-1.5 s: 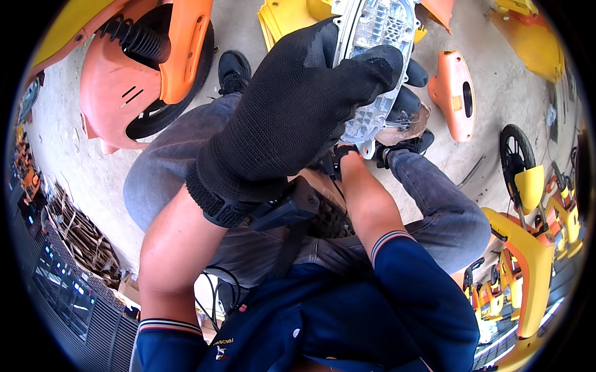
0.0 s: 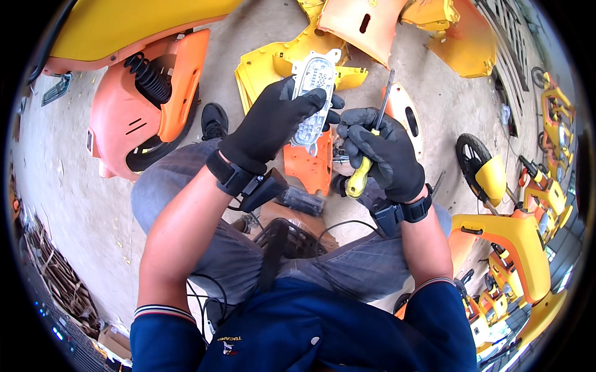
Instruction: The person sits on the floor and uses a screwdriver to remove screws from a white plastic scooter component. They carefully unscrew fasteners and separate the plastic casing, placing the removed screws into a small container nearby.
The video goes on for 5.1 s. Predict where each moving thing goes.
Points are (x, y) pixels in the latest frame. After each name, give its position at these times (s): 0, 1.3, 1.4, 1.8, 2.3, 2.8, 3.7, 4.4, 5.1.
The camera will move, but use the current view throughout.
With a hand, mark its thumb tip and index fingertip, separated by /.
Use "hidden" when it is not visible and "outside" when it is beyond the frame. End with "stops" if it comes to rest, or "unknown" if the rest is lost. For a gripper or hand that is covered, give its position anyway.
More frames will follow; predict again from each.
white scooter light with clear lens: (314, 98) (314, 96) (316, 98) (325, 111) (333, 109) (332, 110) (335, 111) (331, 119) (319, 109)
yellow and black screwdriver: (374, 136) (415, 114) (410, 115) (391, 123) (380, 125) (373, 126) (380, 125) (379, 133) (384, 120)
left hand: (320, 98)/(332, 92) (320, 96)/(331, 89) (322, 100)/(332, 92) (334, 114)/(342, 106) (337, 124)/(339, 115) (334, 129)/(332, 119) (337, 131)/(334, 118) (337, 125)/(341, 116) (328, 107)/(336, 101)
right hand: (357, 129)/(344, 119) (399, 100)/(396, 88) (391, 102)/(389, 89) (368, 112)/(362, 101) (356, 117)/(362, 103) (349, 120)/(360, 108) (354, 120)/(358, 116) (362, 119)/(354, 120) (395, 102)/(382, 92)

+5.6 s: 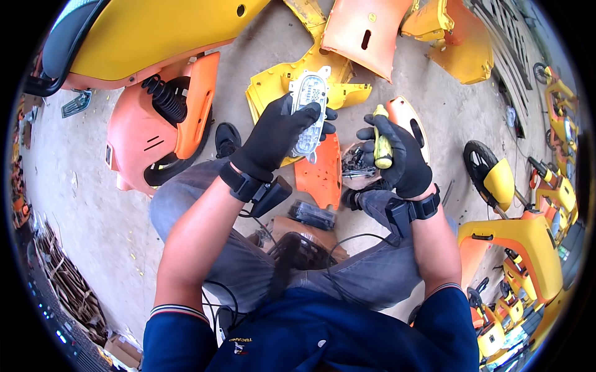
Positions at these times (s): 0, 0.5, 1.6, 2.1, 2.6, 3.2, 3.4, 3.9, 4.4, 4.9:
white scooter light with clear lens: (308, 112) (293, 100) (293, 101) (293, 102) (291, 96) stops
yellow and black screwdriver: (381, 119) (390, 93) (372, 112) (373, 113) (367, 115) (365, 121) (364, 121) (361, 125) stops
left hand: (316, 109)/(323, 102) (300, 99)/(307, 88) (302, 103)/(306, 93) (303, 102)/(306, 94) (297, 106)/(295, 99) (297, 107)/(291, 96) (297, 106)/(292, 96) (297, 107)/(290, 96) (297, 109)/(291, 104) (297, 110)/(293, 101)
right hand: (385, 125)/(373, 116) (408, 124)/(410, 99) (402, 142)/(405, 119) (401, 143)/(404, 120) (395, 144)/(405, 126) (383, 149)/(392, 133) (385, 146)/(392, 131) (377, 150)/(385, 137) (374, 150)/(382, 138) (370, 152)/(379, 140)

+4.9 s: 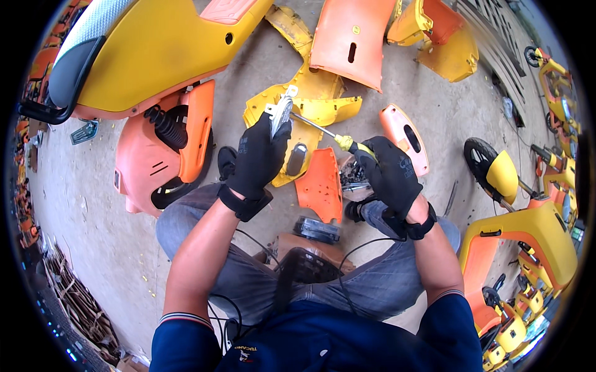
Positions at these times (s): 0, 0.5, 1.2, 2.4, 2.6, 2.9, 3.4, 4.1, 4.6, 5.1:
left hand: (286, 130)/(281, 122) (287, 131)/(283, 121) (288, 131)/(284, 122) (287, 123)/(285, 112) (288, 124)/(287, 113) (289, 122)/(289, 112) (288, 125)/(288, 114) (278, 123)/(280, 108) stops
right hand: (358, 162)/(366, 150) (355, 167)/(362, 148) (358, 166)/(361, 155) (354, 161)/(360, 146) (352, 168)/(351, 159) (356, 171)/(352, 154) (353, 178)/(350, 165) (352, 159)/(353, 143) (352, 163)/(351, 147) (355, 162)/(358, 144)

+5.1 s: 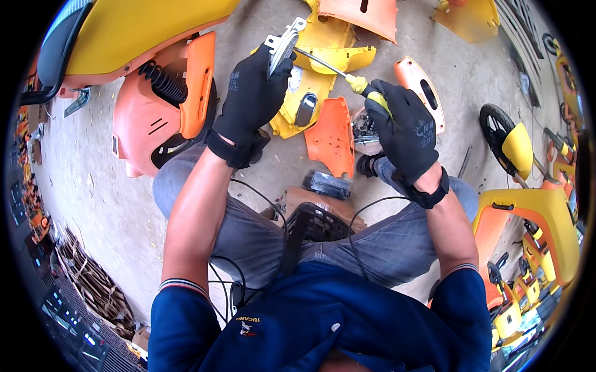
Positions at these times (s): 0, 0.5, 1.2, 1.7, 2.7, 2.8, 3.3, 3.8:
yellow and black screwdriver: (358, 84) (355, 83) (360, 79) (369, 91) (362, 92) (362, 90) (382, 66) (389, 70)
left hand: (289, 63)/(288, 51) (286, 61)/(287, 51) (289, 65)/(290, 55) (293, 73)/(295, 61) (291, 69)/(290, 56) (292, 63)/(292, 49) (282, 51)/(295, 40) (270, 50)/(291, 39)
right hand: (373, 107)/(376, 87) (373, 112)/(370, 94) (383, 107)/(386, 78) (393, 115)/(382, 109) (383, 131)/(377, 99) (389, 147)/(383, 98) (404, 89)/(381, 83) (392, 84)/(381, 77)

